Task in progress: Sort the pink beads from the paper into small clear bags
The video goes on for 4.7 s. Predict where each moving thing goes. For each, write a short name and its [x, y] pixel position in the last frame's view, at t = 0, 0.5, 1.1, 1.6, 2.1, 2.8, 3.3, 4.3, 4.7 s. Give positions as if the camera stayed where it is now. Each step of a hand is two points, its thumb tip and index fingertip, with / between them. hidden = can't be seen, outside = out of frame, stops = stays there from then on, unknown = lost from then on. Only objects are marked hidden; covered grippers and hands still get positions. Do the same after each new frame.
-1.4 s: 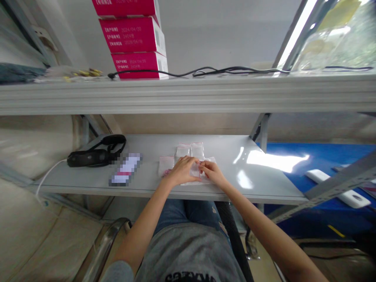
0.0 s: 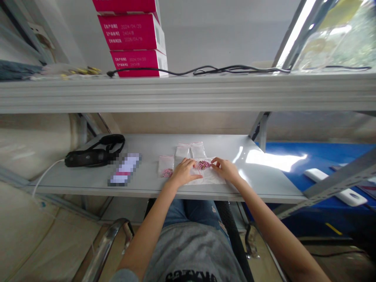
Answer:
right hand: [213, 166]/[212, 163] [213, 165]/[212, 163] [214, 165]/[214, 163] [213, 167]/[212, 166] [202, 168]/[201, 169] [208, 167]/[207, 166] [203, 166]/[202, 167] [211, 167]/[211, 166] [211, 166]/[210, 166]

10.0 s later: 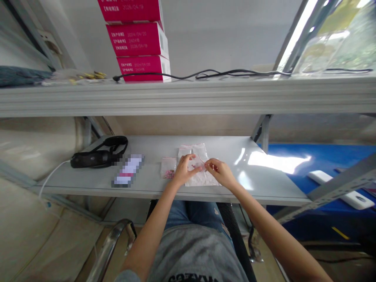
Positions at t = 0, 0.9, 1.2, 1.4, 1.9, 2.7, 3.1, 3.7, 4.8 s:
small clear zip bag: [197, 167] [201, 166] [202, 165] [202, 165] [202, 169] [200, 172] [191, 167] [169, 166] [169, 166]
left hand: [201, 169]/[196, 157] [198, 160]/[198, 163] [198, 160]/[198, 164] [200, 162]/[200, 164] [200, 163]/[201, 165] [201, 165]/[200, 169] [189, 159]/[191, 161] [165, 154]/[161, 151] [197, 152]/[198, 154]
right hand: [207, 166]/[206, 168] [209, 161]/[207, 162] [209, 160]/[207, 162] [209, 161]/[207, 163] [206, 163]/[205, 165] [203, 166]/[202, 168] [211, 161]/[207, 157] [216, 158]/[213, 157] [217, 158]/[214, 157]

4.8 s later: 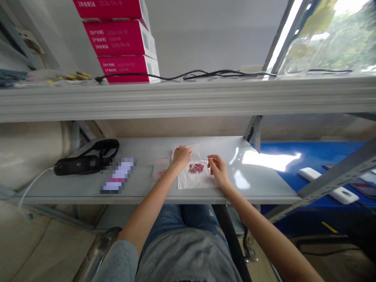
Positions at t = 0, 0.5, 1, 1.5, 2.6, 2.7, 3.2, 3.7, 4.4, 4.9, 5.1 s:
small clear zip bag: [179, 153] [190, 152] [192, 166] [191, 172] stops
left hand: [191, 153]/[192, 155] [188, 149]/[189, 152] [183, 163]/[184, 165] [201, 185]/[199, 169] [198, 177]/[194, 168] stops
right hand: [210, 159]/[208, 158] [212, 157]/[209, 157] [203, 165]/[203, 167] [195, 173]/[194, 172] [203, 171]/[202, 171] [203, 171]/[201, 171] [200, 170]/[199, 171] [204, 169]/[203, 168] [204, 171]/[202, 170] [200, 169]/[199, 170] [204, 167]/[204, 166]

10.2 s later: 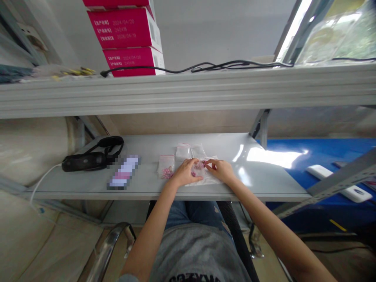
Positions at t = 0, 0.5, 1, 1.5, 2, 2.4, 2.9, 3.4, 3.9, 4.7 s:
small clear zip bag: [197, 168] [197, 168] [197, 169] [198, 167] [198, 165] [196, 164] [196, 165] [199, 168] [198, 170] [167, 161]
left hand: [201, 179]/[199, 162] [201, 179]/[199, 162] [201, 179]/[199, 162] [202, 176]/[200, 161] [196, 161]/[193, 154] [191, 156]/[191, 158] [192, 158]/[192, 162] [197, 162]/[196, 164] [198, 165]/[198, 166] [162, 150]/[163, 153]
right hand: [208, 166]/[206, 164] [208, 167]/[206, 164] [209, 167]/[207, 165] [203, 163]/[202, 167] [206, 161]/[203, 160] [204, 160]/[200, 158] [203, 161]/[202, 165] [201, 163]/[200, 165] [200, 164]/[199, 167] [214, 155]/[211, 155]

